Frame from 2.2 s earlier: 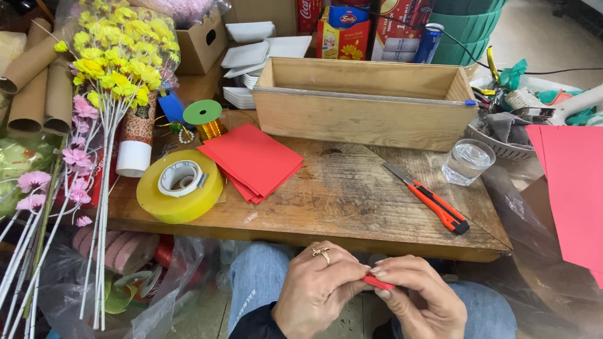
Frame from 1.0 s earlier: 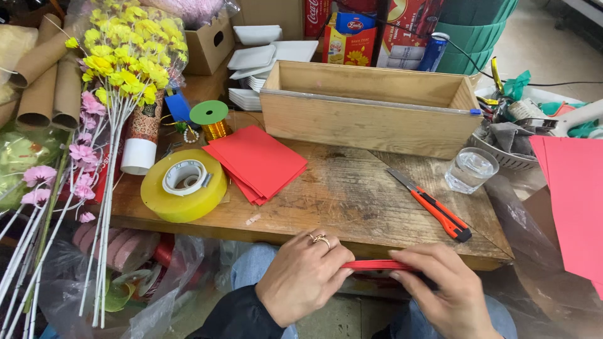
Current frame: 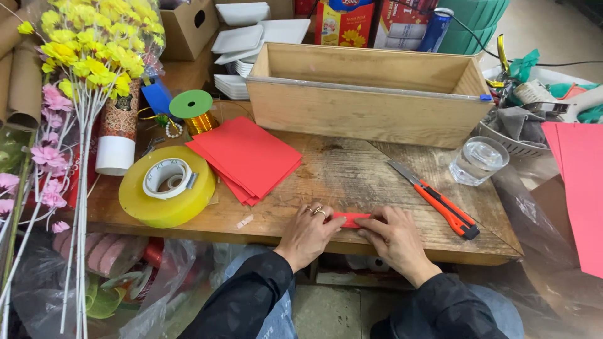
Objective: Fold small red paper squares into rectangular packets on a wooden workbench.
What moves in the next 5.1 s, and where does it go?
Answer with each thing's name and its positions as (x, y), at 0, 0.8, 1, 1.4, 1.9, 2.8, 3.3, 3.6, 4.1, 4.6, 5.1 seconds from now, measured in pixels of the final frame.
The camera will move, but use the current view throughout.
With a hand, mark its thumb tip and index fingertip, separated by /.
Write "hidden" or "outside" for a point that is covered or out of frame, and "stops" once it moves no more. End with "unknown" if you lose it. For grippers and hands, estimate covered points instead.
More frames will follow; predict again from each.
pleated red paper strip: (351, 220) (350, 219) (350, 218) (349, 219) (353, 220) (355, 219) (328, 237) (318, 256) (337, 261) (338, 252) (358, 242)
left hand: (339, 228)/(342, 224) (337, 223)/(337, 220) (338, 223)/(337, 223) (341, 222)/(339, 224) (343, 257)/(343, 212) (341, 267)/(338, 211) (322, 263)/(299, 258) (316, 253)/(314, 257) (341, 266)/(339, 250) (338, 258)/(335, 252) (341, 242)/(343, 237)
right hand: (360, 231)/(359, 224) (364, 219)/(361, 214) (365, 219)/(362, 214) (363, 221)/(360, 216) (343, 236)/(345, 217) (378, 239)/(378, 218) (351, 256)/(357, 237) (355, 280)/(358, 254) (361, 285)/(357, 272) (376, 279)/(379, 248) (373, 247)/(373, 238)

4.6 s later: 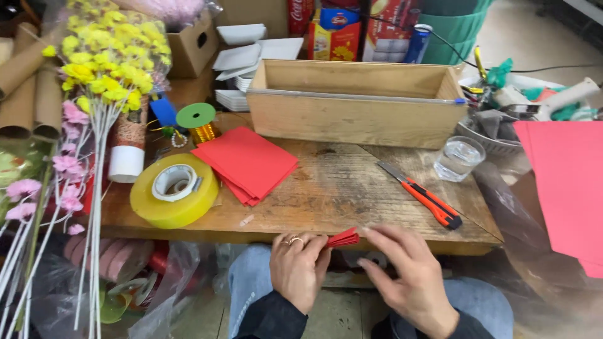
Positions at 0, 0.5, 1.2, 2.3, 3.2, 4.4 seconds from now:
pleated red paper strip: (330, 241) (347, 232) (343, 228) (341, 225) (330, 230) (355, 259)
left hand: (329, 246)/(328, 241) (333, 232)/(334, 228) (335, 230)/(336, 227) (331, 224)/(331, 225) (308, 248)/(294, 230) (357, 273)/(362, 257)
right hand: (362, 260)/(362, 231) (361, 236)/(361, 227) (355, 235)/(350, 227) (352, 224)/(350, 221) (341, 239)/(335, 225) (360, 259)/(349, 254)

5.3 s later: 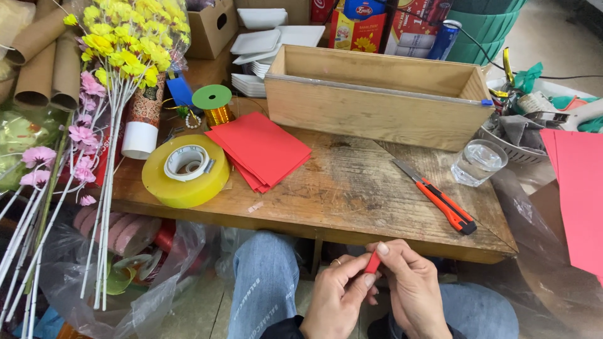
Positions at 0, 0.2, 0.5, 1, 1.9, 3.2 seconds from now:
pleated red paper strip: (372, 265) (379, 264) (385, 265) (383, 268) (395, 264) (394, 266)
left hand: (372, 276)/(381, 258) (372, 289)/(386, 259) (372, 295)/(386, 269) (389, 284)/(387, 258) (393, 292)/(375, 256) (362, 282)/(364, 269)
right hand: (382, 246)/(372, 255) (393, 239)/(387, 246) (403, 231)/(401, 237) (398, 238)/(396, 247) (442, 238)/(429, 235) (430, 239)/(421, 244)

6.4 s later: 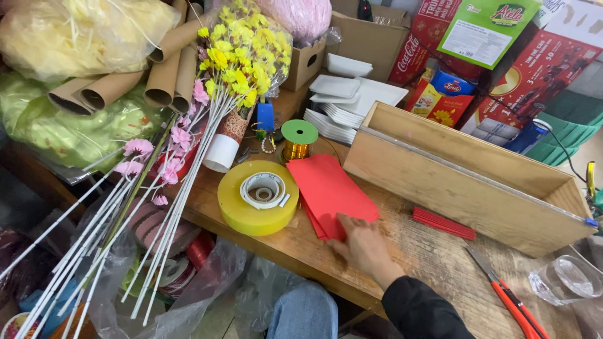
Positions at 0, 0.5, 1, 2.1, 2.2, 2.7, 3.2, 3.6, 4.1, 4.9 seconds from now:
small red paper sheet: (334, 193) (372, 249) outside (493, 306) (489, 305) (496, 303) (507, 306) (513, 304) (519, 302) (499, 299)
right hand: (329, 244)/(338, 217) outside/(362, 295) outside (455, 338)/(453, 322) (450, 338)/(452, 323) (446, 336)/(446, 324) (442, 327)/(442, 323) (444, 319)/(441, 316) outside/(453, 324) outside/(467, 327)

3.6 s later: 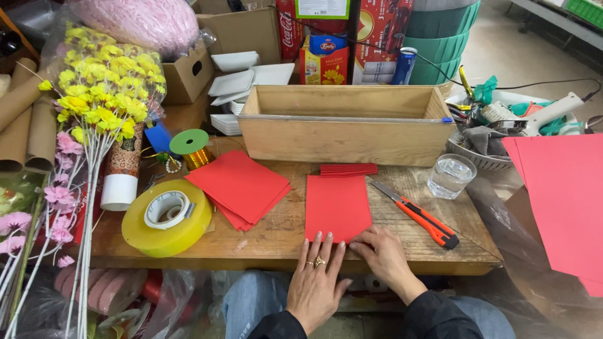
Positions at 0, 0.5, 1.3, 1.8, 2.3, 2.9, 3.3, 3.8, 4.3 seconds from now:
left hand: (350, 281)/(343, 244) (355, 284)/(344, 244) (334, 249)/(336, 250) (335, 245)/(332, 248) (355, 277)/(337, 240) (355, 279)/(336, 241) (355, 280)/(336, 240) (354, 278)/(336, 240) (372, 279)/(349, 240)
right hand: (352, 244)/(352, 243) (357, 269)/(352, 245) (363, 252)/(362, 243) (339, 273)/(341, 240) (340, 280)/(340, 241) (340, 282)/(341, 243) (341, 285)/(340, 242) (344, 278)/(350, 239) (367, 278)/(366, 241)

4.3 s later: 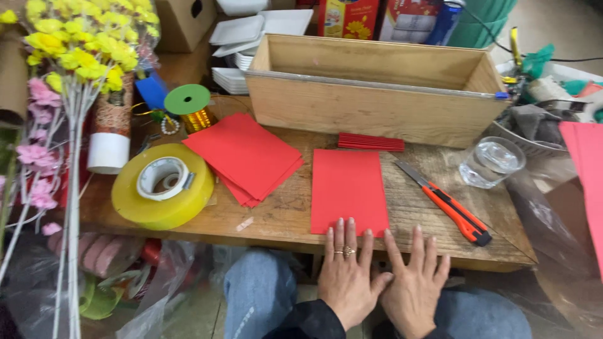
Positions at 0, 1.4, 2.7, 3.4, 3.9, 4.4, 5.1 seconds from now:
small red paper sheet: (349, 191) (336, 207) (350, 197) stops
left hand: (391, 276)/(369, 231) (342, 262)/(325, 231) (335, 235)/(339, 238) (341, 238)/(340, 240) (362, 275)/(343, 237) (358, 274)/(344, 233) (357, 281)/(354, 234)
right hand: (383, 272)/(387, 233) (395, 303)/(397, 278) (374, 238)/(375, 236) (375, 235)/(374, 230) (375, 236)/(373, 230) (381, 241)/(375, 234) (386, 237)/(375, 231)

